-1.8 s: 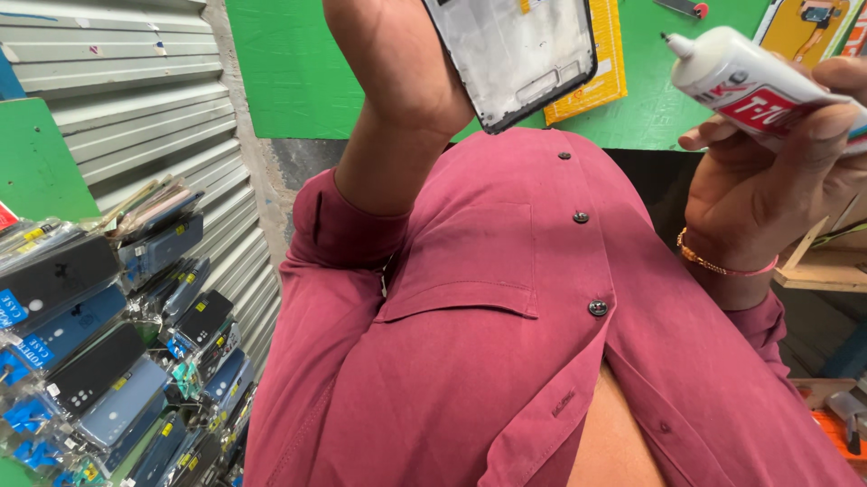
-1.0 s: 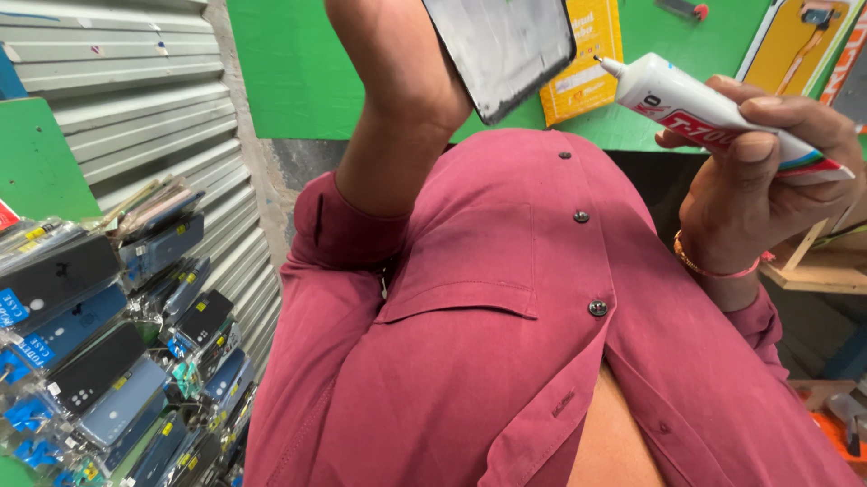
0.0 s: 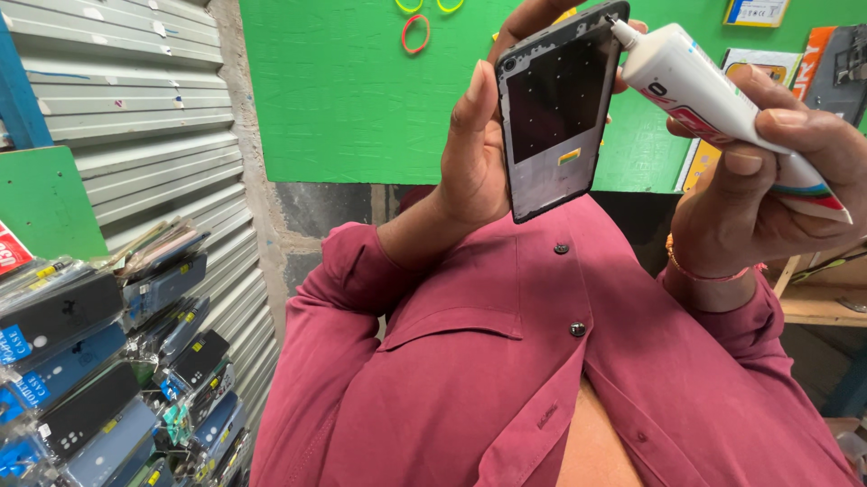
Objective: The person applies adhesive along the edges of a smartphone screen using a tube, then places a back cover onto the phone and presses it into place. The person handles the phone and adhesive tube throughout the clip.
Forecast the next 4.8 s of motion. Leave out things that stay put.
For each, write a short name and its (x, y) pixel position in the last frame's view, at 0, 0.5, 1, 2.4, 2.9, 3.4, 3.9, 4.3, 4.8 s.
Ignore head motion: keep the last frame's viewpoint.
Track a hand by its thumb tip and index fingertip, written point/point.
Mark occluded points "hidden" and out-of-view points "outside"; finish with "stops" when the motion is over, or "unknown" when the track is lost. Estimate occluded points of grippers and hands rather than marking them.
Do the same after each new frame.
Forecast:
left hand: (472, 68)/(550, 21) (477, 72)/(556, 25) (477, 72)/(558, 31) (479, 78)/(555, 31) (479, 77)/(558, 36) (480, 82)/(555, 34) (483, 87)/(555, 40) (482, 92)/(547, 24) (495, 107)/(530, 14)

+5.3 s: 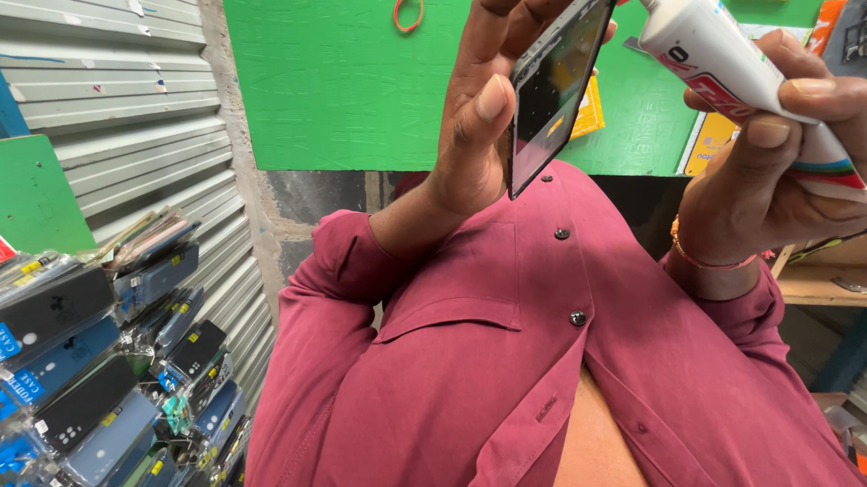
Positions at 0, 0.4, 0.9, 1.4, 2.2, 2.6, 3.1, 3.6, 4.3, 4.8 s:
smartphone frame: (553, 84) (551, 84) (548, 82) (546, 82) (539, 80) (540, 81) (536, 82) (535, 78) stops
white adhesive tube: (745, 84) (735, 86) (726, 92) (727, 91) (724, 90) (718, 89) (709, 91) (702, 95) (706, 92) (698, 98)
left hand: (497, 95)/outside (496, 96)/outside (492, 100)/(526, 1) (488, 99)/(521, 1) (486, 98)/outside (488, 98)/outside (486, 99)/(500, 1) (480, 95)/(498, 4) (482, 97)/(497, 8) (474, 92)/(492, 7)
right hand: (765, 133)/(797, 78) (762, 127)/(782, 88) (747, 135)/(772, 96) (752, 132)/(772, 92) (746, 126)/(767, 85) (743, 126)/(762, 87) (730, 133)/(755, 92) (726, 135)/(754, 98) stops

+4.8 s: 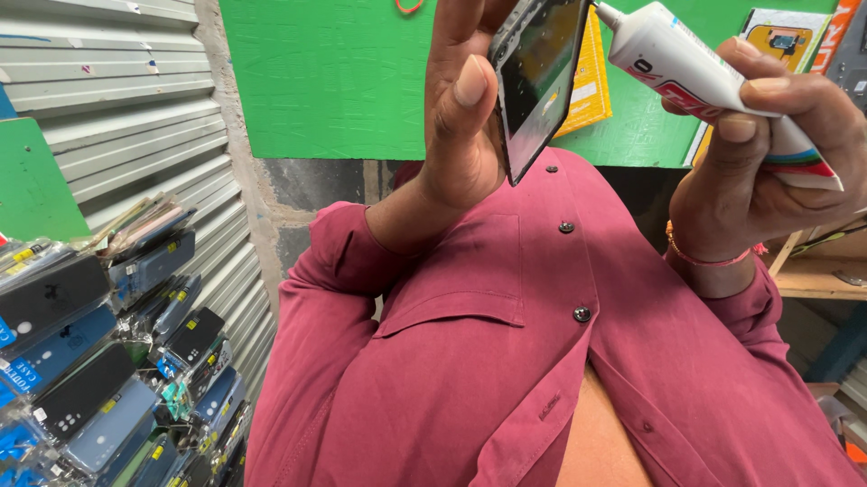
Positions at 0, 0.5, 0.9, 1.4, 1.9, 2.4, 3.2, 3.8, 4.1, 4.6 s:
smartphone frame: (536, 62) (530, 61) (522, 59) (521, 60) (513, 59) (513, 62) (499, 57) stops
white adhesive tube: (713, 85) (705, 89) (696, 92) (697, 92) (691, 96) (690, 95) (672, 100) (673, 99) (670, 103) (675, 97)
left hand: (477, 77)/outside (466, 76)/outside (452, 71)/outside (448, 72)/outside (436, 71)/(483, 10) (438, 73)/(485, 13) (421, 64)/(468, 17) (419, 59)/(471, 17) (410, 51)/(476, 28) (423, 59)/(472, 18)
right hand: (736, 123)/(770, 84) (725, 124)/(752, 92) (713, 133)/(745, 95) (713, 135)/(743, 94) (707, 133)/(736, 93) (704, 130)/(736, 92) (689, 132)/(712, 96) (688, 127)/(713, 95) (684, 130)/(709, 101) (691, 135)/(719, 95)

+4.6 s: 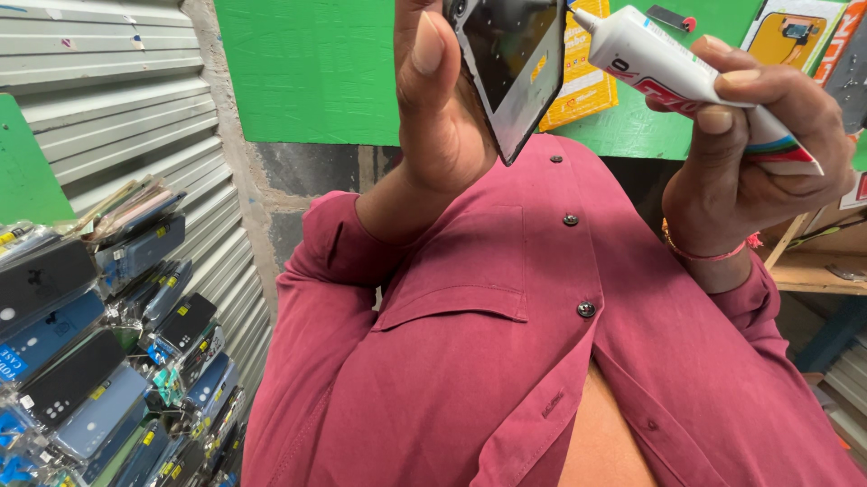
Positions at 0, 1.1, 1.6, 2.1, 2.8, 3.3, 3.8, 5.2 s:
smartphone frame: (509, 37) (499, 31) (496, 32) (499, 34) (496, 34) (492, 33) (492, 31) (482, 32)
white adhesive tube: (694, 78) (692, 84) (681, 88) (685, 88) (683, 90) (682, 93) (684, 91) (676, 92)
left hand: (427, 33)/outside (407, 17)/outside (402, 18)/(475, 4) (399, 19)/(478, 7) (398, 22)/(476, 13) (390, 22)/(483, 7) (390, 19)/(468, 8) (374, 14)/outside
right hand: (709, 119)/(739, 77) (707, 123)/(727, 85) (693, 119)/(716, 84) (699, 117)/(719, 82) (695, 123)/(718, 86) (695, 124)/(715, 89) (695, 123)/(712, 91) (685, 117)/(706, 83)

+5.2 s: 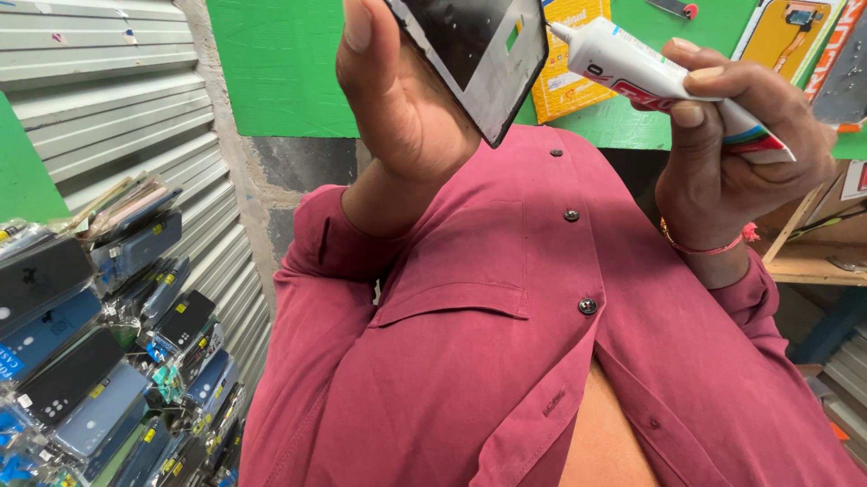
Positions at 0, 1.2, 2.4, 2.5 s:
smartphone frame: (471, 22) (451, 22) (452, 17) (459, 23)
white adhesive tube: (671, 81) (657, 86) (707, 85) (729, 76)
left hand: (360, 5)/outside (320, 2)/outside outside outside
right hand: (680, 107)/(702, 72) (673, 111)/(681, 86) (760, 99)/(749, 74) (784, 97)/(761, 67)

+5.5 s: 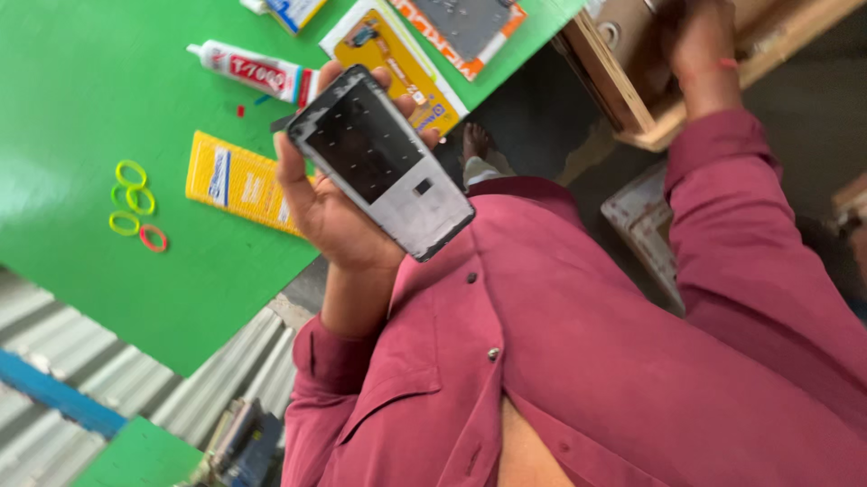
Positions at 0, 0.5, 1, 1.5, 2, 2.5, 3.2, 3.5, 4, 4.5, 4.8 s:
smartphone frame: (381, 162) (339, 211) (290, 283) (276, 266) (276, 265) (270, 269) (259, 267) (254, 264) (243, 262) (226, 276) (224, 277)
thin metal pry tool: hidden (642, 11) (326, 207) (210, 237) (220, 241) (214, 255) (272, 269) (269, 271) (332, 240) (375, 151) (359, 163)
left hand: (277, 144)/(340, 75) (236, 203)/(290, 137) (192, 276)/(252, 218) (197, 256)/(232, 214) (198, 257)/(225, 225) (193, 258)/(228, 236) (169, 271)/(230, 244) (162, 274)/(223, 241) (156, 279)/(205, 245) (143, 292)/(184, 265) (133, 305)/(173, 279)
right hand: (680, 13)/outside outside (338, 208)/(337, 166) (214, 246)/(215, 210) (214, 242)/(212, 209) (216, 256)/(204, 217) (266, 282)/(276, 265) (264, 286)/(271, 266) (315, 252)/(322, 234) (400, 160)/(391, 163) (377, 166)/(373, 169)

